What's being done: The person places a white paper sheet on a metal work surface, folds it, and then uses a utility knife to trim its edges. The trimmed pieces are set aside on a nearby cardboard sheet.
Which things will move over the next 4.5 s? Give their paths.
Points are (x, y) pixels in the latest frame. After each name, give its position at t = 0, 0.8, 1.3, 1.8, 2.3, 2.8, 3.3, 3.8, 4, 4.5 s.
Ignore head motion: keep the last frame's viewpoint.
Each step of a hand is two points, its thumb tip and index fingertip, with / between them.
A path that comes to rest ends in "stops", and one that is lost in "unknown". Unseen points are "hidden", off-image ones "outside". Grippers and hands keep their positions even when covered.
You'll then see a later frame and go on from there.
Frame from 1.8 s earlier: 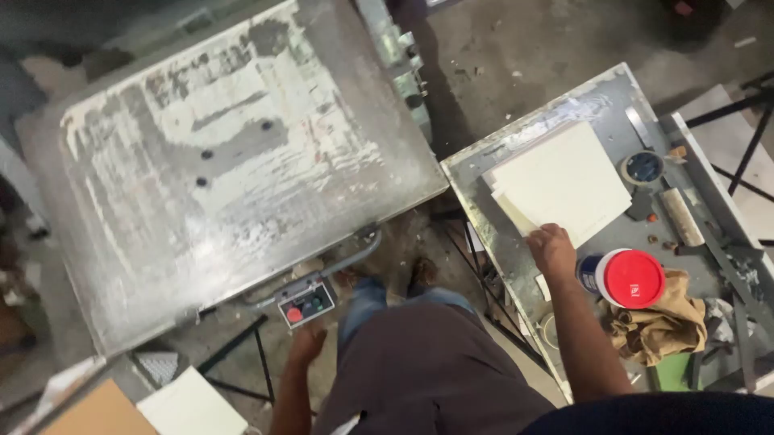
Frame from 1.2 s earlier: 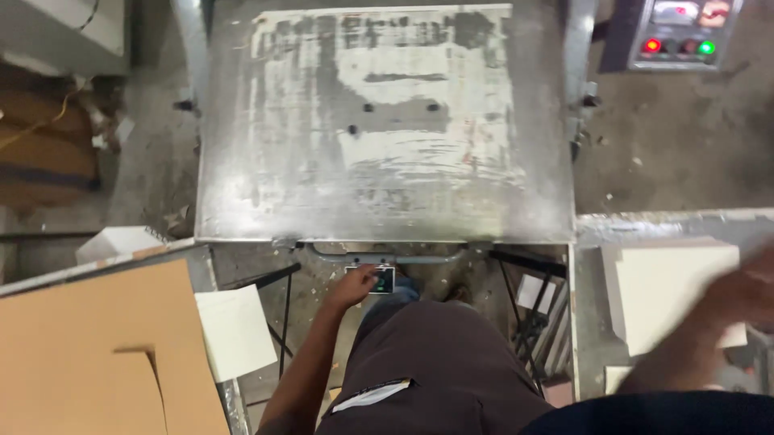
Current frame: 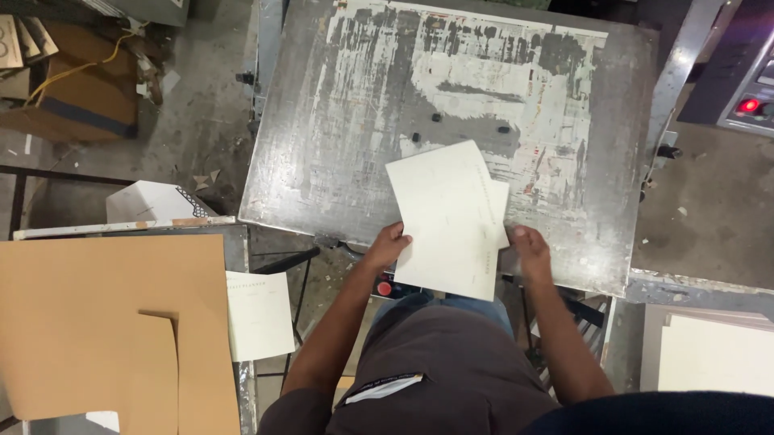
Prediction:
white paper sheet: (474, 205) (505, 217) (483, 224) (457, 220) (462, 222) (463, 222) (487, 192) (490, 182) (498, 213) (473, 193)
white paper sheet: (443, 220) (431, 223) (425, 221) (454, 220) (459, 222) (462, 222) hidden hidden hidden hidden
left hand: (411, 239)/(416, 231) (405, 229)/(407, 229) (406, 226)/(411, 227) (415, 232)/(412, 221) (417, 232)/(419, 218) (419, 228)/(424, 214) (429, 212)/(432, 197) (432, 211)/(432, 197) (430, 218)/(432, 207) (425, 219)/(426, 206)
right hand: (515, 236)/(517, 229) (542, 249)/(547, 239) (528, 253)/(531, 244) (503, 248)/(506, 237) (505, 234)/(509, 222) (500, 226)/(501, 218) (514, 212)/(521, 198) (512, 211)/(520, 199) (508, 217)/(516, 206) (502, 223)/(505, 220)

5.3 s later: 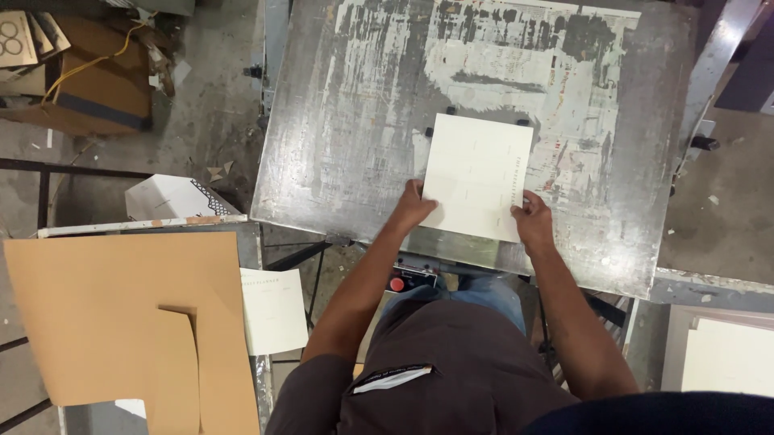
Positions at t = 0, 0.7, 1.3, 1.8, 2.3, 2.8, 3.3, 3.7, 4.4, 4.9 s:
white paper sheet: (476, 178) (474, 177) (475, 178) (476, 179) (473, 178) (472, 179) (486, 181) (486, 178) (486, 146) hidden
left hand: (435, 204)/(420, 184) (425, 230)/(417, 194) (426, 231)/(418, 196) (427, 231)/(418, 197) (425, 231)/(416, 197) (416, 270)/(415, 259) (426, 323)/(428, 312) (426, 320)/(426, 303) (402, 312)/(401, 299) (374, 302)/(373, 294)
right hand: (511, 208)/(520, 192) (510, 202)/(521, 185) (510, 190)/(519, 178) (509, 189)/(524, 173) (505, 188)/(527, 164) (503, 192)/(523, 172) (512, 197)/(513, 166) (500, 194)/(514, 162) (487, 133)/(510, 119) (478, 180)/(479, 163)

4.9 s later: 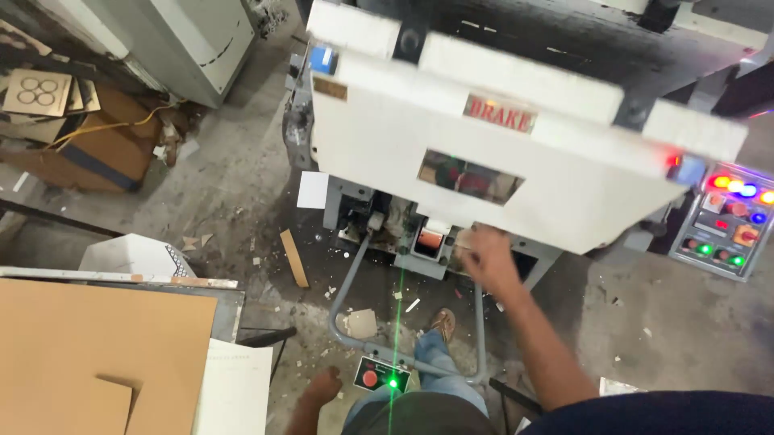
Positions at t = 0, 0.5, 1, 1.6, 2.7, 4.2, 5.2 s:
white paper sheet: hidden hidden hidden (479, 282) (477, 284) (477, 285) (469, 324)
left hand: (341, 377)/(341, 368) (341, 362)/(340, 357) (357, 366)/(356, 362) (382, 375)/(384, 375) (431, 304)/(420, 307) (428, 308)/(429, 308) (423, 308)/(424, 307)
right hand: (462, 254)/(464, 239) (509, 362)/(509, 359) (500, 349)/(499, 337) (493, 341)/(493, 328) (518, 336)/(523, 325) (512, 332)/(506, 332) (511, 348)/(505, 340)

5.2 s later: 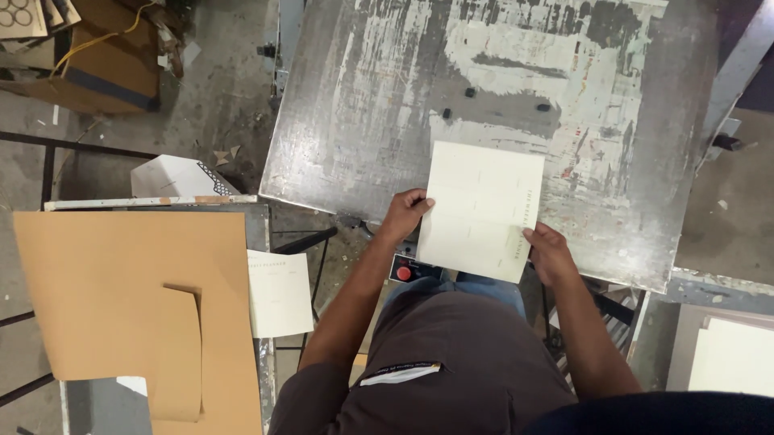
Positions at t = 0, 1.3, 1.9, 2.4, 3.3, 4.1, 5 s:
white paper sheet: (481, 211) (469, 188) (448, 128) (457, 206) (492, 217) (499, 208) (507, 205)
white paper sheet: hidden (481, 238) (497, 214) (518, 187) (485, 166) stops
left hand: (433, 200)/(435, 200) (420, 141)/(420, 144) (384, 111)/(385, 113) (413, 201)/(411, 203) (457, 201)/(455, 159) (482, 205)/(486, 178) (480, 209)/(490, 198)
right hand: (525, 231)/(519, 224) (509, 214)/(511, 206) (511, 207)/(514, 205) (523, 203)/(543, 188) (530, 218)/(526, 195) (541, 208)/(540, 194) (527, 211)/(529, 190)

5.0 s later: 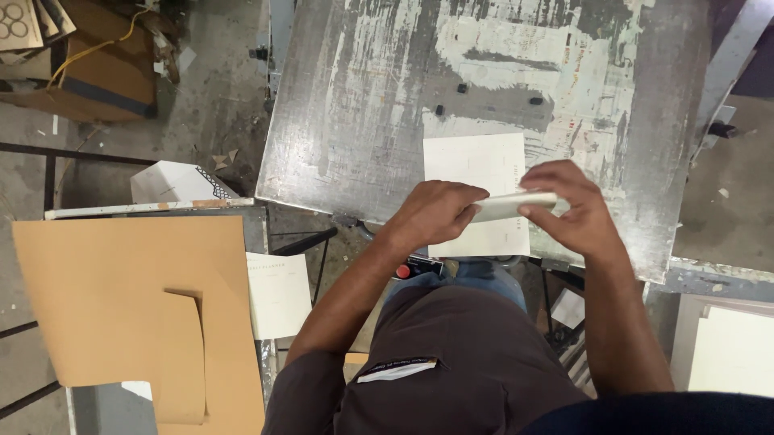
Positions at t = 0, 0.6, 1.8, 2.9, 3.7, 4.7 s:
white paper sheet: (502, 205) (499, 217) (500, 186) (498, 207) (449, 143) (468, 202)
left hand: (474, 210)/(485, 198) (467, 211)/(460, 216) (442, 180)/(439, 175) (483, 209)/(485, 201) (465, 200)/(469, 194) (436, 182)/(434, 182)
right hand: (521, 211)/(523, 190) (535, 211)/(535, 205) (572, 172)/(570, 166) (507, 206)/(508, 187) (503, 212)/(507, 211) (507, 198)/(509, 189)

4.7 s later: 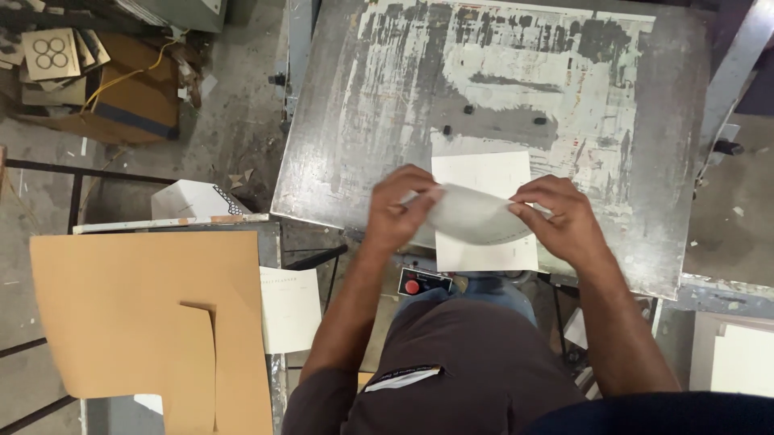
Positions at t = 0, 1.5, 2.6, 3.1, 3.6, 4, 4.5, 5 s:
white paper sheet: (474, 214) (486, 199) (477, 174) (486, 216) (487, 211) (488, 212) (486, 221) (488, 207)
left hand: (443, 195)/(441, 194) (453, 190)/(460, 186) (475, 216)/(470, 182) (470, 219)/(469, 179) (476, 215)/(469, 174) (476, 210)/(480, 207) stops
right hand: (513, 210)/(514, 202) (508, 196)/(511, 189) (519, 200)/(513, 193) (521, 201)/(516, 188) (521, 195)/(517, 181) (504, 206)/(508, 193) (499, 206)/(497, 195) (501, 208)/(503, 194)

